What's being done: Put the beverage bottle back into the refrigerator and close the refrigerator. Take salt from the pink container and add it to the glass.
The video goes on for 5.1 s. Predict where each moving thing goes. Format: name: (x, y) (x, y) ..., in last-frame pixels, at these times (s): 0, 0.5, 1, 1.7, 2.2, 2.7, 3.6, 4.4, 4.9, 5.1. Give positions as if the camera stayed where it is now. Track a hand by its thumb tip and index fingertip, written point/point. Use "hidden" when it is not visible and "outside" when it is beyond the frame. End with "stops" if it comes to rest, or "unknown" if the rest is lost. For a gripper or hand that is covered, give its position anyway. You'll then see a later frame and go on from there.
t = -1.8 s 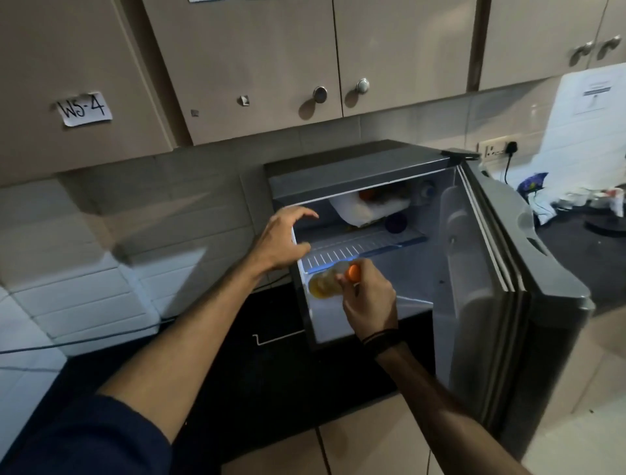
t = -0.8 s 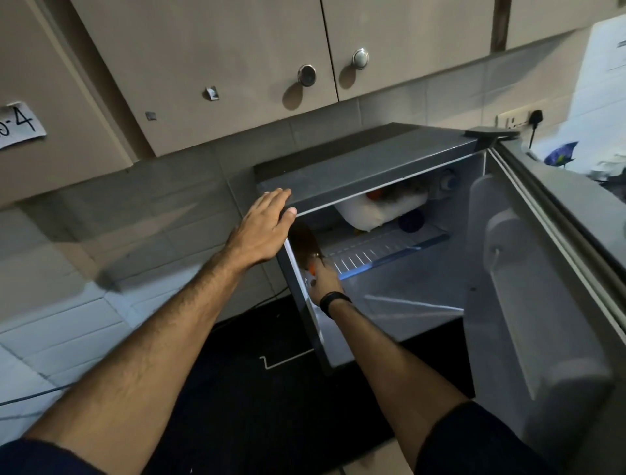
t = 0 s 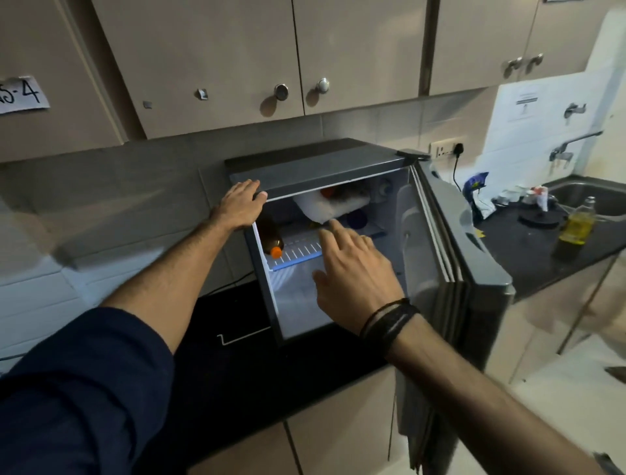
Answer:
gray mini refrigerator door: (452, 294) (417, 313) (360, 274) (348, 260) (345, 258) (396, 233) stops
small clear salt container: hidden hidden (419, 253) (419, 253) (419, 253) (419, 253) (419, 253) (420, 247) (413, 256) (420, 267)
left hand: (262, 193)/(253, 183) (266, 195)/(250, 183) (261, 191)/(249, 182) (258, 190)/(252, 185) (282, 226)/(264, 203) (426, 316)/(410, 298) (453, 264)/(442, 254) (433, 240)/(407, 230) (428, 250)/(407, 240) (435, 258)/(409, 246)
right hand: (319, 271)/(321, 237) (421, 243)/(420, 247) (288, 228)/(291, 210) (266, 220)/(269, 184) (339, 278)/(327, 238) (477, 323)/(462, 297) (489, 251)/(481, 247) (460, 228)/(452, 227) (457, 230)/(448, 228) (453, 233)/(444, 231)

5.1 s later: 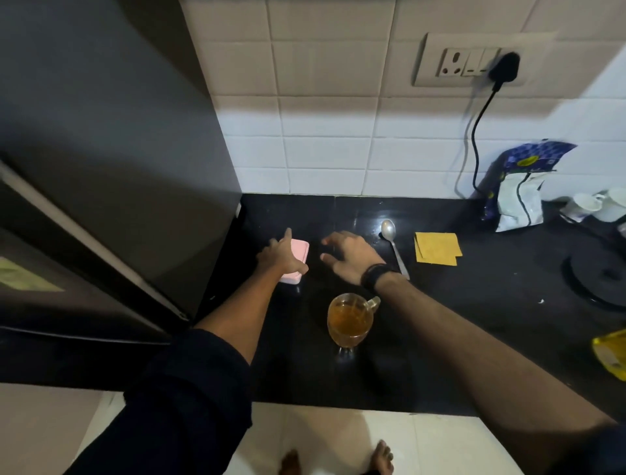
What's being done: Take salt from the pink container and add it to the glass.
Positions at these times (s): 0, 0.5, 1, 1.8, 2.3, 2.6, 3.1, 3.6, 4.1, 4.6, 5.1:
small clear salt container: (292, 269) (257, 316) (278, 338) stops
pink container lid: (295, 259) (262, 305) (283, 328) (257, 314) hidden hidden hidden hidden hidden hidden (249, 316)
small white plastic scoop: hidden hidden hidden hidden hidden hidden (280, 323) (285, 331) (288, 334) (284, 340) (282, 329)
left hand: (303, 273)/(287, 233) (273, 321)/(259, 288) (288, 351)/(279, 309) (248, 331)/(250, 319) (264, 378)/(276, 304) (275, 370)/(279, 308) (273, 376)/(278, 311) (274, 373)/(273, 312) (279, 372)/(275, 310) (280, 371)/(270, 308) (291, 374)/(274, 313)
right hand: (322, 258)/(321, 243) (269, 343)/(286, 296) (267, 370)/(296, 308) (277, 371)/(297, 311) (284, 340)/(286, 321) (281, 346)/(278, 325) (281, 331)/(283, 326) (287, 330)/(290, 318) (287, 340)/(289, 321) (285, 340)/(287, 328) (286, 330)/(292, 325)

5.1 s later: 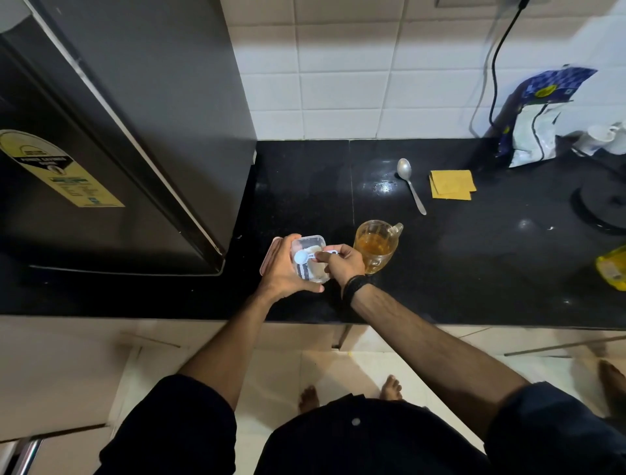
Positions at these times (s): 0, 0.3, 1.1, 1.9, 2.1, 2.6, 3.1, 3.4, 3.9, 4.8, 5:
pink container lid: (271, 257) (271, 257) (271, 257) (271, 257) (271, 257) (275, 256) (280, 255) (285, 248) (309, 247) (311, 258) (308, 257)
small white plastic scoop: (313, 256) (319, 255) (402, 231) (392, 234) (392, 236) (349, 243) (315, 257) (318, 255) hidden hidden hidden
left hand: (325, 292)/(305, 242) (324, 292)/(303, 237) (389, 270)/(369, 225) (386, 267)/(366, 226) (386, 268)/(365, 225) (293, 238)/(296, 223) (294, 283)/(257, 261) (283, 264)/(270, 254) (298, 263)/(302, 262) (296, 251)/(293, 248) (291, 251)/(288, 248)
right hand: (316, 257)/(322, 252) (322, 257)/(326, 252) (405, 233)/(409, 230) (402, 241)/(400, 236) (402, 240)/(401, 236) (358, 242)/(357, 237) (311, 253)/(317, 245) (313, 260)/(317, 256) (326, 246)/(332, 252) (323, 259)/(333, 248) (318, 260)/(330, 249)

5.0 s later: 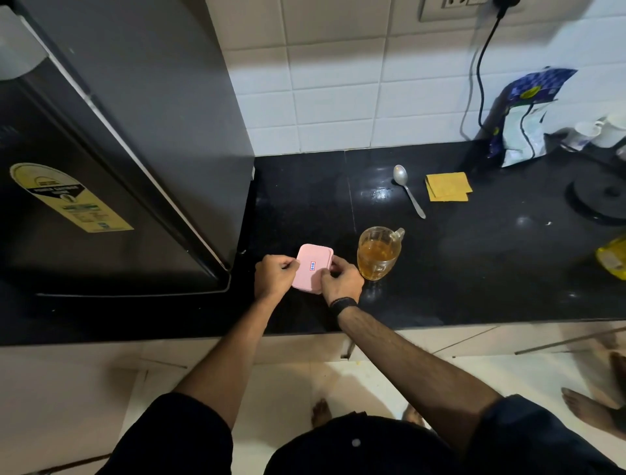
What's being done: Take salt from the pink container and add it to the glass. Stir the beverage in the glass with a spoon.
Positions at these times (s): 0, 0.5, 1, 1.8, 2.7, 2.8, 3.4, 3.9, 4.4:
small clear salt container: (312, 272) (312, 273) (310, 276) (306, 278) (307, 272) (307, 271) (311, 241) (314, 206) (317, 186)
pink container lid: (312, 267) (312, 267) (310, 271) (306, 274) (307, 266) (307, 266) (310, 235) (313, 197) (316, 178)
left hand: (296, 262)/(293, 260) (299, 254)/(295, 254) (297, 265)/(293, 256) (296, 256)/(291, 257) (294, 282)/(286, 269) (294, 282)/(286, 269) (300, 267)/(301, 248) (304, 215)/(305, 206) (304, 199)/(308, 187)
right hand: (324, 269)/(334, 257) (327, 258)/(336, 252) (331, 260)/(331, 249) (327, 254)/(333, 253) (314, 282)/(325, 265) (314, 282)/(325, 265) (307, 267)/(307, 247) (356, 199)/(353, 190) (402, 206)/(405, 196)

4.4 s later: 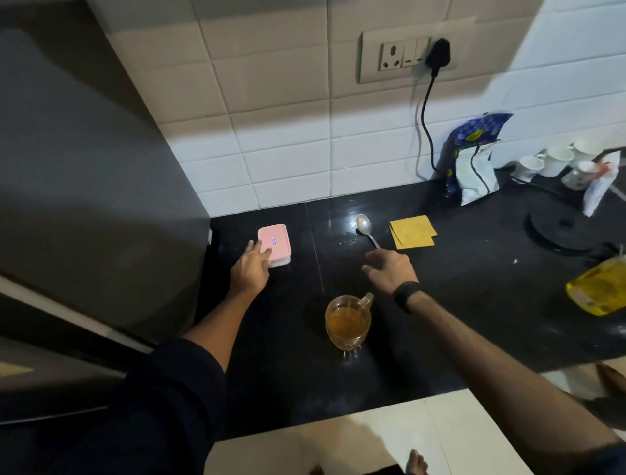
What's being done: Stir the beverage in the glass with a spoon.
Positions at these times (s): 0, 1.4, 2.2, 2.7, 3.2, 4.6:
metal spoon: (372, 238) (359, 247) (364, 287) (344, 308) stops
left hand: (264, 263)/(268, 248) (368, 351)/(341, 308) stops
right hand: (366, 267)/(368, 254) (380, 264)/(383, 261) (384, 266)/(384, 268) (340, 296)/(343, 300) (342, 296)/(342, 300) (345, 295)/(347, 300)

